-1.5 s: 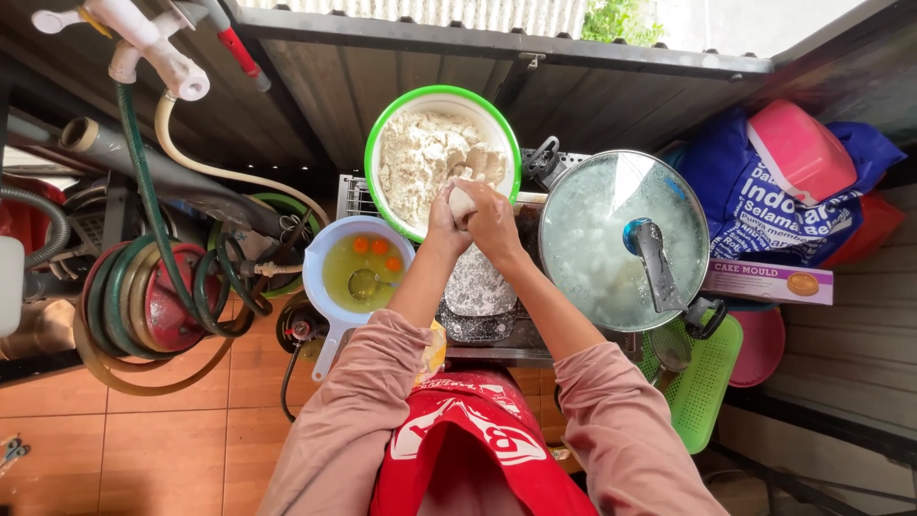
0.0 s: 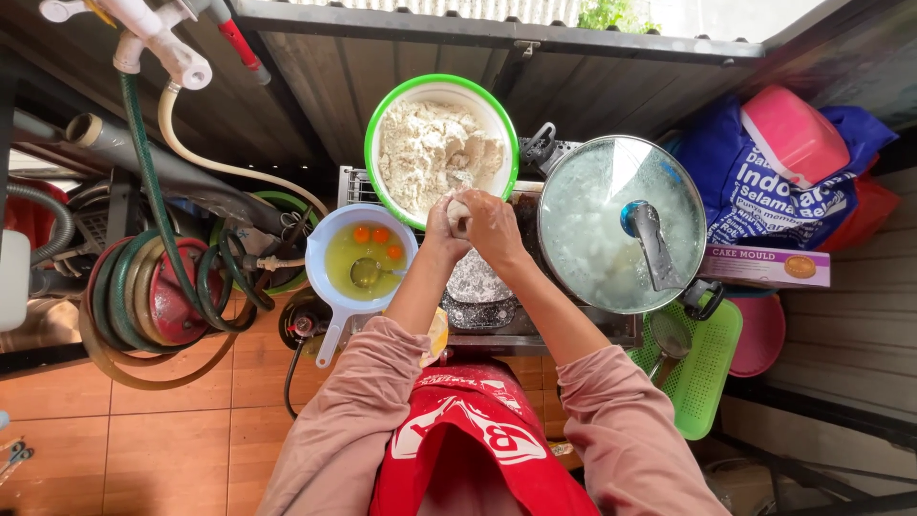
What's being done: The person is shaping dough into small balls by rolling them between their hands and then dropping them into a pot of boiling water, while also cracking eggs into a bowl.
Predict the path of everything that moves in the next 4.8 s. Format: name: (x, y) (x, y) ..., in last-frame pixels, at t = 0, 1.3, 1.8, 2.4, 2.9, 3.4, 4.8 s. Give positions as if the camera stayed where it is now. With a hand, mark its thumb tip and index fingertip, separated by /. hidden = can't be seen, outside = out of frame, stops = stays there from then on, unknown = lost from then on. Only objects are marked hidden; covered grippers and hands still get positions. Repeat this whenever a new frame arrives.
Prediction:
piece of white dough: (457, 214) (397, 257) (387, 249) (399, 230) (423, 199) (445, 186) (450, 188)
left hand: (459, 195)/(448, 214) (384, 235)/(398, 229) (372, 226)/(386, 221) (381, 209)/(398, 210) (410, 186)/(421, 180) (433, 161)/(447, 164) (443, 150)/(461, 153)
right hand: (474, 212)/(460, 205) (416, 329)/(413, 327) (409, 323)/(415, 321) (419, 326)/(413, 315) (437, 201)/(428, 170) (451, 187)/(438, 164) (458, 191)/(446, 166)

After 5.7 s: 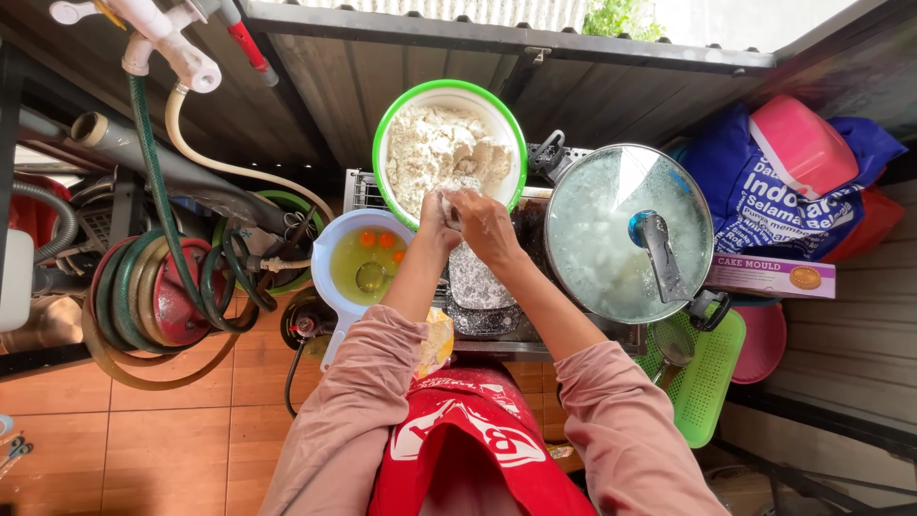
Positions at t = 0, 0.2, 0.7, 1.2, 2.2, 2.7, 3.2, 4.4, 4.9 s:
piece of white dough: (451, 209) (454, 210) (463, 201) (458, 210) (467, 205) (465, 214) (462, 223) (470, 226) (469, 230)
left hand: (446, 189)/(449, 201) (451, 187)/(450, 198) (461, 181)/(473, 183) (458, 190)/(462, 199) (462, 184)/(477, 185) (465, 199)/(467, 202) (470, 203)/(463, 207) (469, 207)/(474, 210) (469, 205)/(478, 210)
right hand: (459, 208)/(450, 203) (456, 211)/(452, 205) (472, 203)/(457, 182) (465, 209)/(454, 195) (476, 215)/(460, 187) (470, 212)/(461, 198) (465, 219)/(463, 215) (475, 218)/(466, 208) (470, 232)/(450, 202)

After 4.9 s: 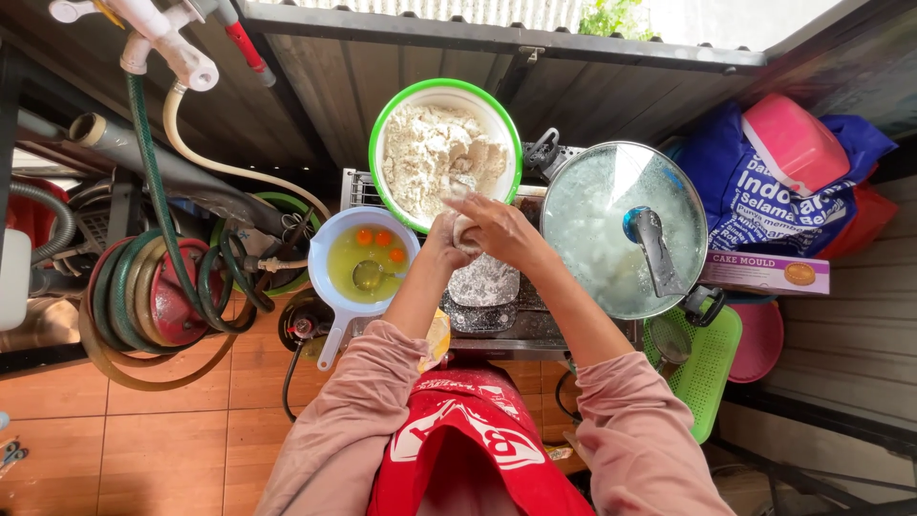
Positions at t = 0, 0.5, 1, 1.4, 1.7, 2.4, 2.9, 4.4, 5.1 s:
piece of white dough: (466, 231) (467, 214) (460, 233) (461, 240) (473, 218) (453, 251) (437, 269) (330, 270) (328, 267)
left hand: (465, 206)/(475, 211) (464, 195)/(473, 199) (461, 213)/(461, 216) (467, 214)/(469, 222) (458, 186)/(481, 203) (459, 221)/(461, 228) (443, 237)/(446, 243) (317, 256)/(326, 246) (316, 255)/(323, 243)
right hand: (466, 233)/(446, 203) (474, 212)/(463, 197) (461, 226)/(453, 216) (468, 229)/(458, 233) (489, 214)/(463, 196) (457, 235)/(451, 236) (438, 268)/(419, 262) (392, 289)/(386, 280) (405, 281)/(395, 279)

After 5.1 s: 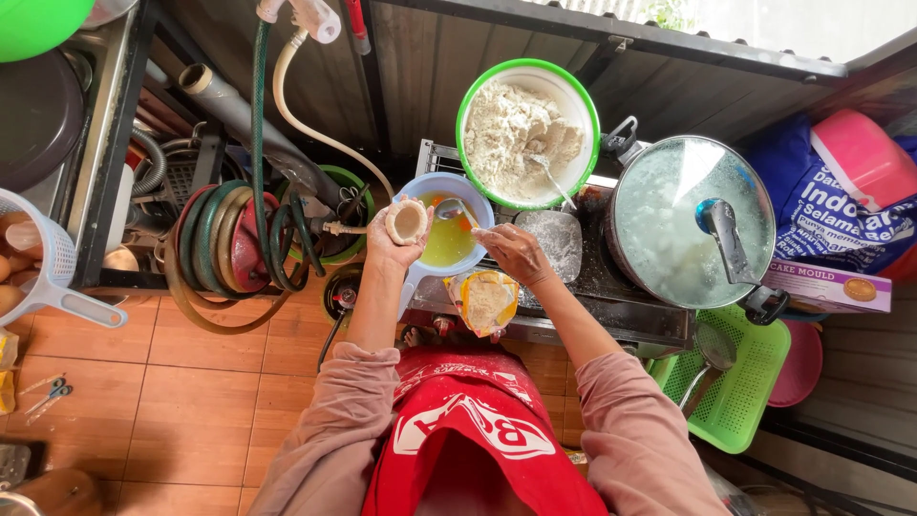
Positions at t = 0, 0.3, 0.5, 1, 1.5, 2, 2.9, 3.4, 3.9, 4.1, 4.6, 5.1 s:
piece of white dough: (407, 221) (408, 220) (409, 220) (405, 222) (398, 221) (391, 220) (415, 228) (436, 224) (430, 222) (425, 221) (425, 220) (407, 219)
small metal ladle: (453, 209) (459, 214) (462, 221) (460, 234) (454, 225) (451, 217) (461, 187) (440, 196) (430, 190) (426, 189) (428, 188) (446, 205)
orange egg yolk: hidden hidden (465, 226) (455, 238) (448, 228) (446, 221) (456, 193) (435, 205) (430, 216) (425, 219) (425, 219) (407, 219)
left hand: (397, 208)/(405, 198) (398, 208)/(406, 197) (398, 207)/(406, 196) (396, 210)/(404, 199) (387, 209)/(397, 198) (377, 210)/(387, 199) (401, 222)/(408, 213) (420, 212)/(437, 206) (412, 208)/(432, 202) (412, 207)/(430, 202) (408, 204)/(429, 199) (392, 210)/(404, 201)
right hand: (482, 239)/(473, 236) (487, 240)/(479, 237) (486, 241)/(482, 236) (495, 216)/(494, 219) (504, 203)/(500, 204) (507, 189)/(504, 191) (526, 154)/(521, 152) (504, 171)/(499, 168) (488, 204)/(485, 200) (485, 219)/(480, 213) (519, 209)/(505, 207) (499, 217)/(494, 212)

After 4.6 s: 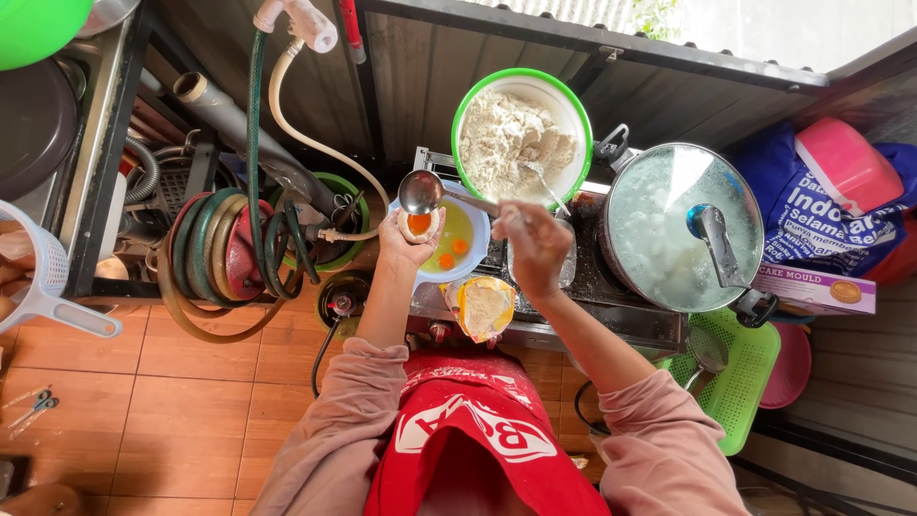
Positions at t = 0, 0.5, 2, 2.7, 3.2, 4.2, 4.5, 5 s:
piece of white dough: (418, 225) (401, 224) (458, 234) (462, 238) stops
small metal ladle: (423, 192) (439, 209) hidden (429, 232) stops
orange egg yolk: (418, 224) (401, 224) (457, 234) hidden hidden hidden hidden hidden
left hand: (402, 209)/(422, 204) (385, 215)/(398, 206) (443, 213)/(459, 213) (456, 217)/(462, 223) (455, 220)/(470, 216) (463, 216)/(456, 231) (463, 218)/(455, 233) (466, 218)/(454, 240)
right hand: (512, 212)/(498, 210) (492, 221)/(488, 216) (467, 251)/(457, 207) (468, 248)/(466, 224) (472, 244)/(467, 224) (462, 253)/(456, 231) (463, 250)/(461, 234) (457, 259)/(453, 243)

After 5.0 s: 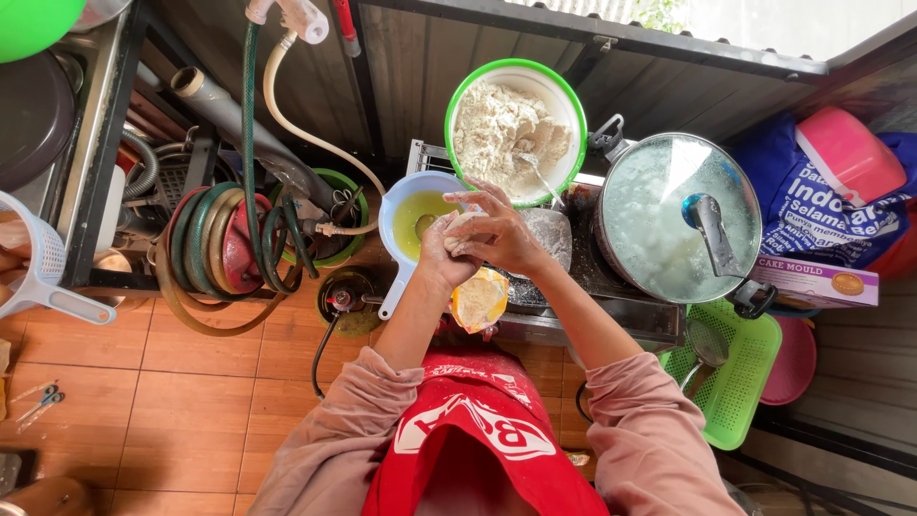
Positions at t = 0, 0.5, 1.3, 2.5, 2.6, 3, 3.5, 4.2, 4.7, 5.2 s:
piece of white dough: (461, 232) (465, 232) (463, 236) (539, 231) (554, 228) (607, 218) (610, 222) (617, 216) (650, 216) (672, 231)
glass pot lid with handle: (681, 218) (681, 218) (681, 218) (681, 218) (681, 218) (681, 218) (681, 218) (687, 212) (768, 199) (824, 215)
left hand: (460, 209)/(448, 231) (462, 213)/(448, 236) (460, 219)/(471, 219) (534, 211)/(543, 213) (548, 207)/(556, 210) (597, 204)/(588, 220) (604, 203)/(623, 202) (611, 195)/(627, 194) (646, 195)/(663, 196) (671, 211)/(682, 215)
right hand: (451, 250)/(446, 233) (449, 252)/(445, 244) (465, 249)/(463, 230) (539, 249)/(543, 215) (549, 243)/(552, 219) (594, 235)/(596, 227) (671, 200)/(680, 171) (715, 232)/(732, 206) (811, 235)/(838, 216) (865, 258)/(895, 244)

